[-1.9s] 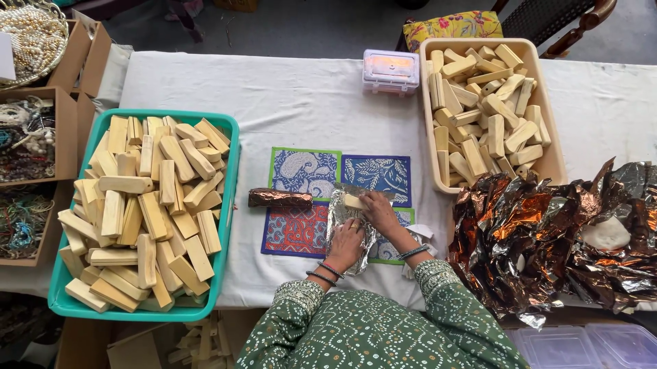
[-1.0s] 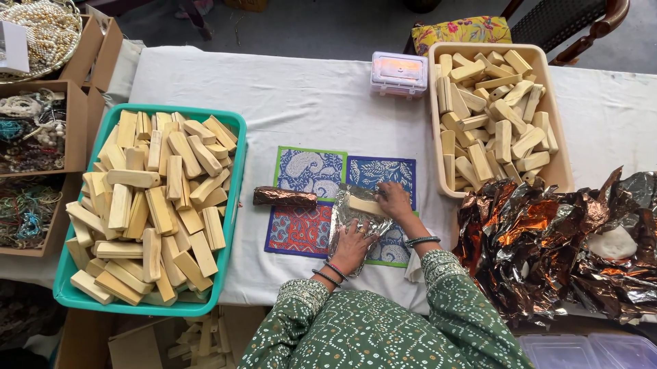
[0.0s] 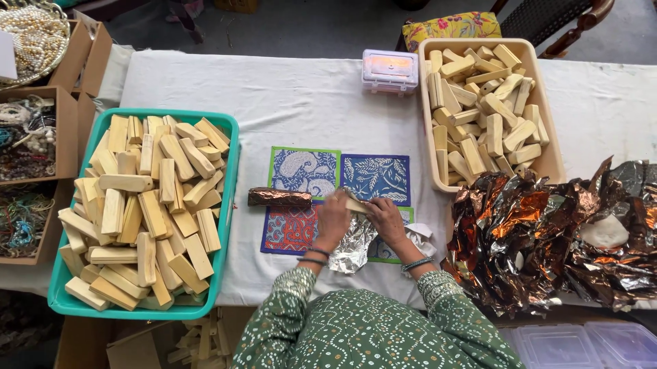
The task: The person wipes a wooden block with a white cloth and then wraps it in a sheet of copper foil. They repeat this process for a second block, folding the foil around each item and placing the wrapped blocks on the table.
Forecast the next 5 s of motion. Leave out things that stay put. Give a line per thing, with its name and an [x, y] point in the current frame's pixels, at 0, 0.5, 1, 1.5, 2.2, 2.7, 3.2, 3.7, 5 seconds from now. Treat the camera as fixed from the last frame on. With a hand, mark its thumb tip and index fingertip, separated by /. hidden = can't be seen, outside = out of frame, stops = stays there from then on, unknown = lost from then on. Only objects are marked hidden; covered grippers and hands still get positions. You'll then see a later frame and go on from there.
copper and silver foil sheet: [353, 236] [351, 236] [358, 233] [358, 235] [358, 229] [355, 227] [351, 215] [352, 202] [353, 207]
left hand: [347, 210]/[345, 193] [342, 209]/[349, 201] [345, 209]/[348, 204] [345, 211]/[348, 206] [339, 223]/[349, 209] [338, 234]/[345, 214] [370, 260]/[369, 229] [363, 210]/[350, 188] [359, 218]/[352, 198]
right hand: [368, 216]/[366, 203] [369, 216]/[368, 202] [389, 220]/[389, 214] [376, 227]/[378, 223] [372, 213]/[377, 205] [371, 218]/[374, 206] [372, 203]/[375, 195] [372, 199]/[375, 191] [369, 206]/[374, 197]

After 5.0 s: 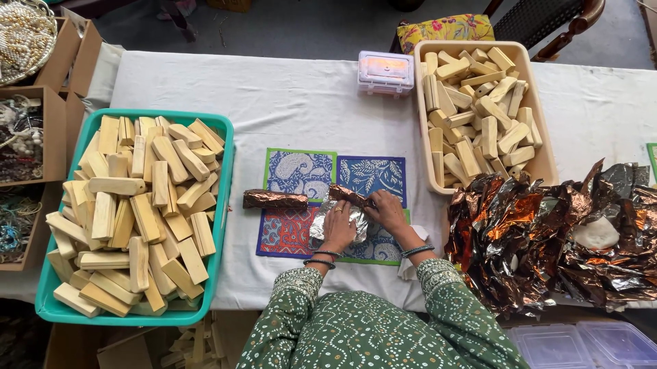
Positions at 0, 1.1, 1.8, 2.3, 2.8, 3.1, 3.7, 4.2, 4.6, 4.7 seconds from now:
copper and silver foil sheet: [348, 210] [358, 221] [357, 218] [346, 216] [349, 215] [346, 213] [346, 213] [346, 221] [350, 203] [349, 202]
left hand: [355, 221]/[347, 201] [350, 201]/[352, 202] [350, 225]/[354, 208] [355, 256]/[356, 244] [354, 253]/[366, 238] [355, 254]/[364, 240] [357, 256]/[366, 239] [356, 262]/[366, 247] [359, 248]/[364, 230] [360, 253]/[364, 232]
right hand: [365, 209]/[370, 200] [367, 217]/[369, 205] [365, 221]/[368, 206] [364, 217]/[361, 199] [373, 218]/[380, 201] [354, 219]/[354, 193] [357, 213]/[358, 191] [358, 218]/[358, 202] [359, 199]/[359, 186] [360, 203]/[359, 190]

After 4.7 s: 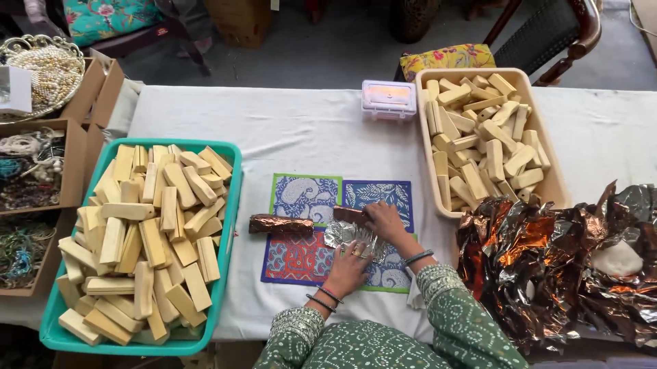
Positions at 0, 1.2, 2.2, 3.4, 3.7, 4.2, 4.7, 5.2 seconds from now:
copper and silver foil sheet: [355, 225] [349, 234] [345, 242] [347, 256] [350, 259] [333, 262] [291, 254] [288, 254]
left hand: [368, 277]/[372, 255] [365, 278]/[371, 255] [369, 288]/[370, 267] [343, 260]/[348, 234] [339, 262]/[339, 250] [322, 260]/[319, 254] [278, 251]/[267, 245] [272, 257]/[259, 244]
right hand: [366, 226]/[365, 213] [362, 235]/[362, 229] [358, 247]/[362, 237] [355, 262]/[353, 248] [364, 267]/[363, 252] [356, 257]/[354, 250] [316, 250]/[318, 246] [314, 249]/[320, 241]

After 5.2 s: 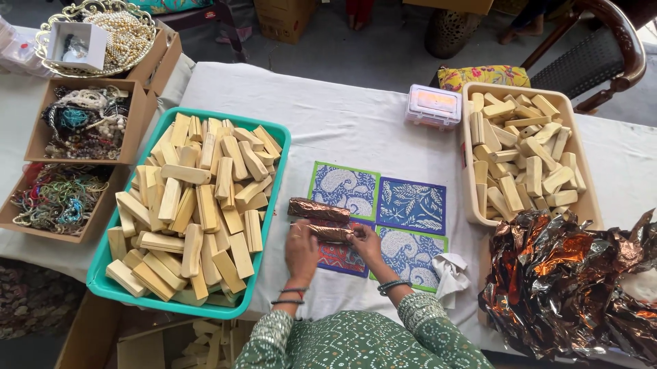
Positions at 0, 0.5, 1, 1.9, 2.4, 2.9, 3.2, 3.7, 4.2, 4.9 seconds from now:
clear plastic hinged box: hidden hidden hidden outside outside outside [449, 255] [401, 247] [393, 232] [403, 227]
white wiping cloth: [451, 277] [451, 277] [451, 277] [451, 277] [451, 277] [451, 277] [451, 277] [451, 277] [452, 267] [400, 227]
left hand: [310, 236]/[299, 222] [339, 263]/[334, 236] [337, 261]/[334, 235] [343, 248]/[336, 231] [343, 244]/[335, 228] [359, 248]/[354, 231] [373, 247]/[379, 243] [376, 245]/[376, 238] [377, 237]/[370, 229] [385, 237]/[379, 228]
right hand: [347, 235]/[352, 228] [351, 260]/[350, 238] [396, 275]/[400, 267] outside unknown

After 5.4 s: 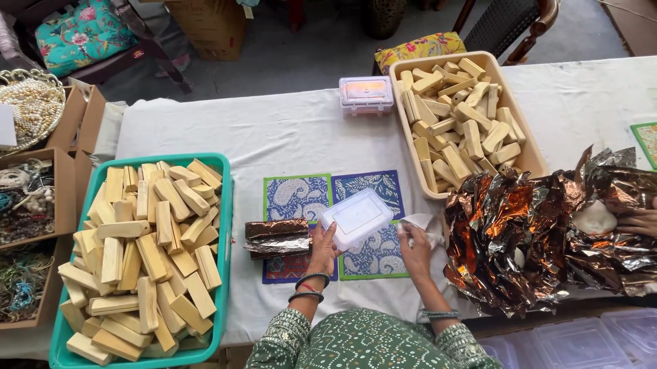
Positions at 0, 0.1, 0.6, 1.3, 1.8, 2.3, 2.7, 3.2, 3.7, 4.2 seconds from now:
clear plastic hinged box: [356, 218] [359, 219] [366, 224] [370, 228] [360, 225] [361, 217] [371, 227] [358, 206] [357, 200] [379, 209]
white wiping cloth: [421, 230] [424, 229] [424, 229] [424, 229] [419, 225] [395, 212] [342, 209] [356, 230] [363, 227] [385, 226]
left hand: [334, 224]/[326, 215] [337, 225]/[325, 217] [356, 243]/[333, 217] [349, 246]/[330, 220] [336, 205]/[340, 207] [323, 202]/[334, 199] [337, 212]/[349, 210] [328, 203]/[341, 198] [331, 203]/[345, 197] [353, 208]/[365, 205]
right hand: [401, 232]/[405, 225] [396, 227]/[394, 228] [394, 232]/[391, 235] [397, 232]/[395, 238] [410, 232]/[410, 223] [402, 215]/[405, 210] [353, 217]/[350, 204] [354, 244]/[347, 236] [369, 235]/[367, 227] [391, 226]/[387, 220]

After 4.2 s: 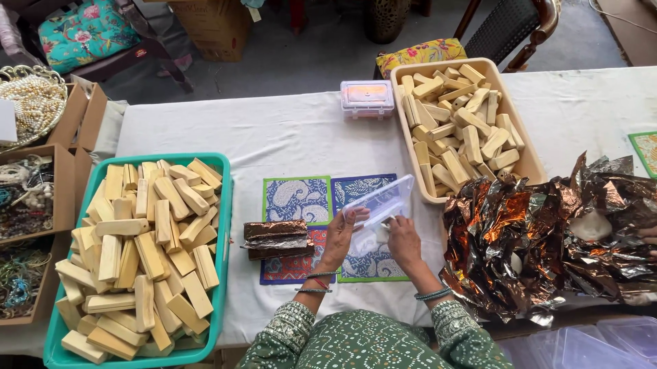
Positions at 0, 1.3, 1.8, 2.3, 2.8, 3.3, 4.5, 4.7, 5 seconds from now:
copper foil-wrapped block: [275, 233] [275, 233] [275, 233] [275, 232] [275, 235] [280, 218] [285, 217] [294, 221] [308, 229]
clear plastic hinged box: [378, 213] [358, 193] stops
white wiping cloth: [384, 231] [418, 274] stops
left hand: [352, 212]/[364, 209] [322, 207]/[313, 201] [290, 267]/[295, 264] [256, 261]/[263, 257] [256, 259]/[255, 254] [261, 256]/[265, 252] [248, 228]/[256, 221] [273, 225]/[288, 215] [297, 218]/[315, 211]
right hand: [390, 230]/[386, 224] [365, 239]/[363, 235] [337, 235]/[338, 223] [288, 227]/[289, 218] [286, 234]/[285, 222] [294, 219]/[291, 208] [292, 226]/[292, 220] [300, 229]/[293, 226] [313, 241]/[317, 231]

